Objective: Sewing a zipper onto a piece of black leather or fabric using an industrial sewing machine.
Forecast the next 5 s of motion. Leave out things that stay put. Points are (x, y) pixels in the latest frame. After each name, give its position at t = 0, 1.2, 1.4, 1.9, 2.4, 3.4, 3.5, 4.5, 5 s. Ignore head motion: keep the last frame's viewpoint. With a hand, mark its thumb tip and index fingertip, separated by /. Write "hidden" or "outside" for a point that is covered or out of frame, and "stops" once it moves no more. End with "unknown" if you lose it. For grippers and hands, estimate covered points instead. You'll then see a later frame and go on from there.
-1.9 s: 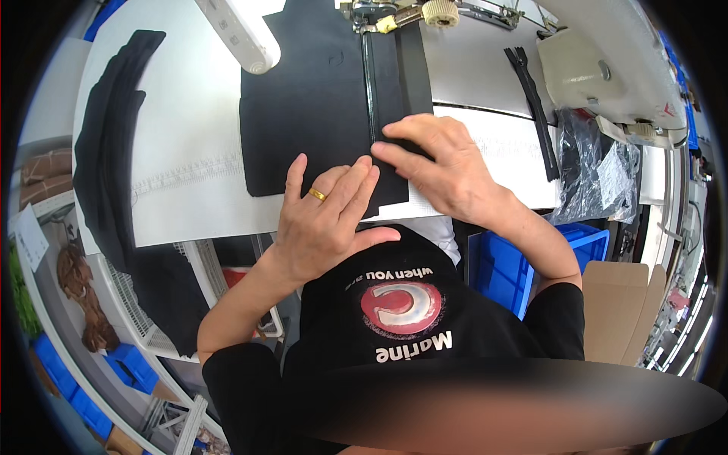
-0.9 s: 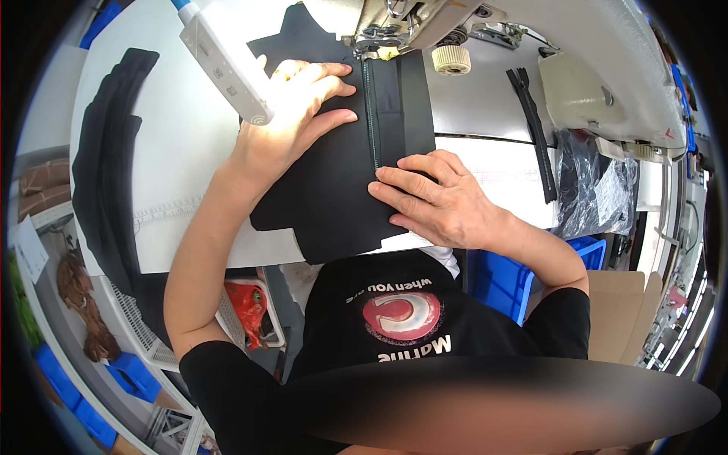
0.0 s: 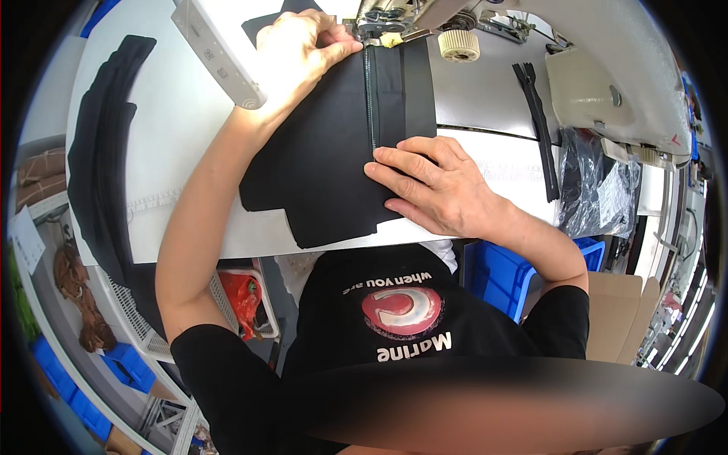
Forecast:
black fabric panel with zipper: (341, 131) (342, 119) (343, 112) (341, 90) (334, 59) (333, 33) (329, 30) (416, 60) (424, 71)
left hand: (350, 51)/(334, 44) (347, 124)/(351, 93) (346, 114)/(351, 80) (334, 89)/(346, 66) (346, 102)/(348, 71) (355, 90)/(360, 58) (358, 98)/(362, 61) (314, 67)/(333, 44) (325, 76)/(344, 56)
right hand: (394, 203)/(374, 170) (394, 197)/(370, 158) (394, 187)/(369, 146) unknown

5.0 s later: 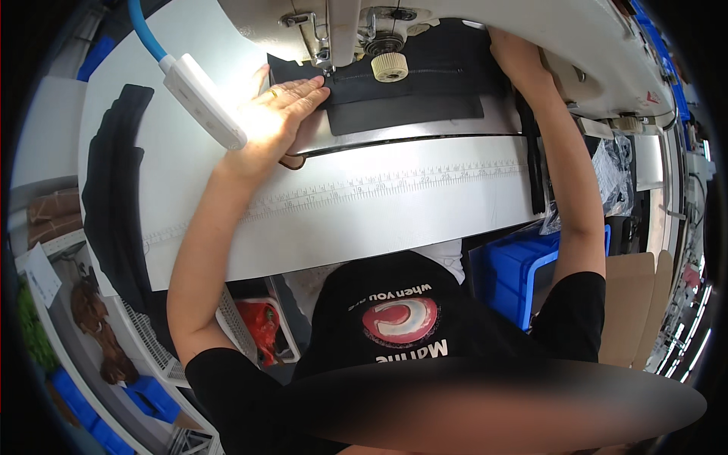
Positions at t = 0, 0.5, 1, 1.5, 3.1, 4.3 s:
black fabric panel with zipper: (398, 89) (390, 89) (390, 88) (389, 86) (393, 85) (384, 107)
left hand: (307, 109)/(320, 88) (308, 109)/(322, 91) (309, 111)/(324, 88) (306, 107)/(322, 88) (310, 105)/(325, 90) (300, 162)/(307, 143)
right hand: (499, 30)/(494, 20) (652, 122)/(666, 119) (673, 90)/(665, 83) unknown

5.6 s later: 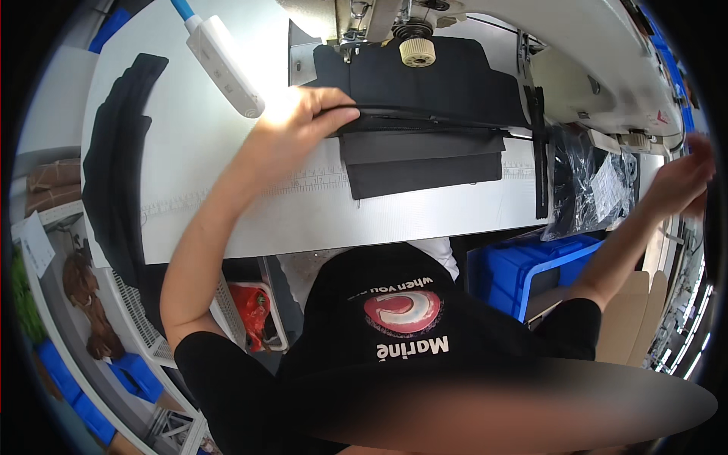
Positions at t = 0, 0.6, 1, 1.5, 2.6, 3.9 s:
black fabric panel with zipper: (415, 114) (412, 106) (413, 106) (419, 96) (401, 68) (416, 67)
left hand: (353, 118)/(347, 104) (357, 91)/(339, 100) (360, 86)/(332, 100) (339, 141)/(354, 122) (322, 94)/(337, 75) (327, 88)/(344, 69)

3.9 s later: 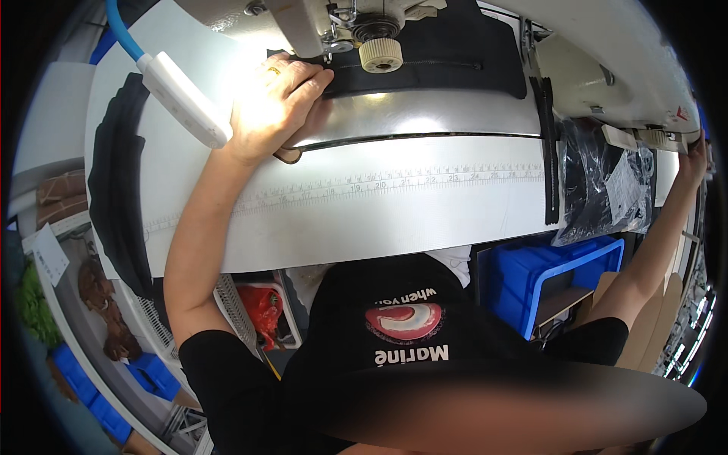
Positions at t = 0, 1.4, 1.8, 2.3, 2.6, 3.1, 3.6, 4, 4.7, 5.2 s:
black fabric panel with zipper: (407, 63) (390, 65) (386, 62) (383, 64) (386, 64) (387, 54) (387, 56) (416, 106) (399, 150) (400, 149)
left hand: (315, 93)/(328, 72) (311, 105)/(332, 76) (312, 113)/(329, 80) (309, 114)/(327, 80) (311, 110)/(327, 81) (302, 89)/(326, 71) (308, 90)/(325, 70) (293, 97)/(303, 76) (339, 123)/(342, 83) (344, 129)/(345, 81)

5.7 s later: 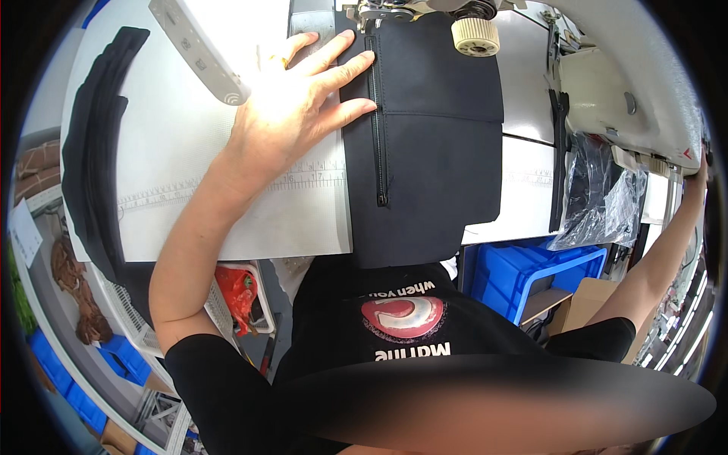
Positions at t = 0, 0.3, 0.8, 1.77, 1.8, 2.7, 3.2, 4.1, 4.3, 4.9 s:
black fabric panel with zipper: (421, 136) (420, 136) (419, 135) (421, 137) (422, 136) (419, 140) (418, 137) (431, 118) (427, 115) (418, 135)
left hand: (359, 107)/(369, 54) (361, 106)/(366, 57) (362, 106)/(364, 58) (360, 102)/(363, 56) (359, 102)/(362, 56) (361, 102)/(366, 55) (355, 100)/(361, 57) (391, 177)/(373, 166) (379, 188)/(371, 171) (347, 229)/(378, 196)

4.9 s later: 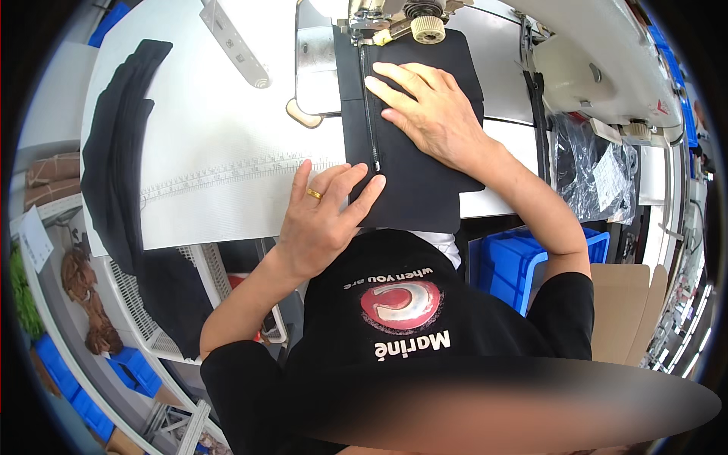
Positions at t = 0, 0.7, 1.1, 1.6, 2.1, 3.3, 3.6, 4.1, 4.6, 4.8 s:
black fabric panel with zipper: (409, 127) (410, 123) (413, 115) (409, 97) (404, 80) (396, 59) (398, 56) (392, 53) stops
left hand: (352, 216)/(378, 181) (357, 106)/(357, 81) (355, 103)/(360, 75) (357, 107)/(357, 76) (352, 102)/(358, 70) (354, 86)/(362, 61) (353, 85)/(362, 61) (348, 75)/(359, 54) stops
right hand: (394, 117)/(377, 89) (409, 200)/(374, 177) (407, 191)/(375, 171) (399, 159)/(370, 138) (395, 130)/(370, 109) (383, 88)/(374, 67) (386, 80)/(379, 62) (411, 74)/(395, 54) (688, 119)/(684, 115) (687, 150)/(679, 139)

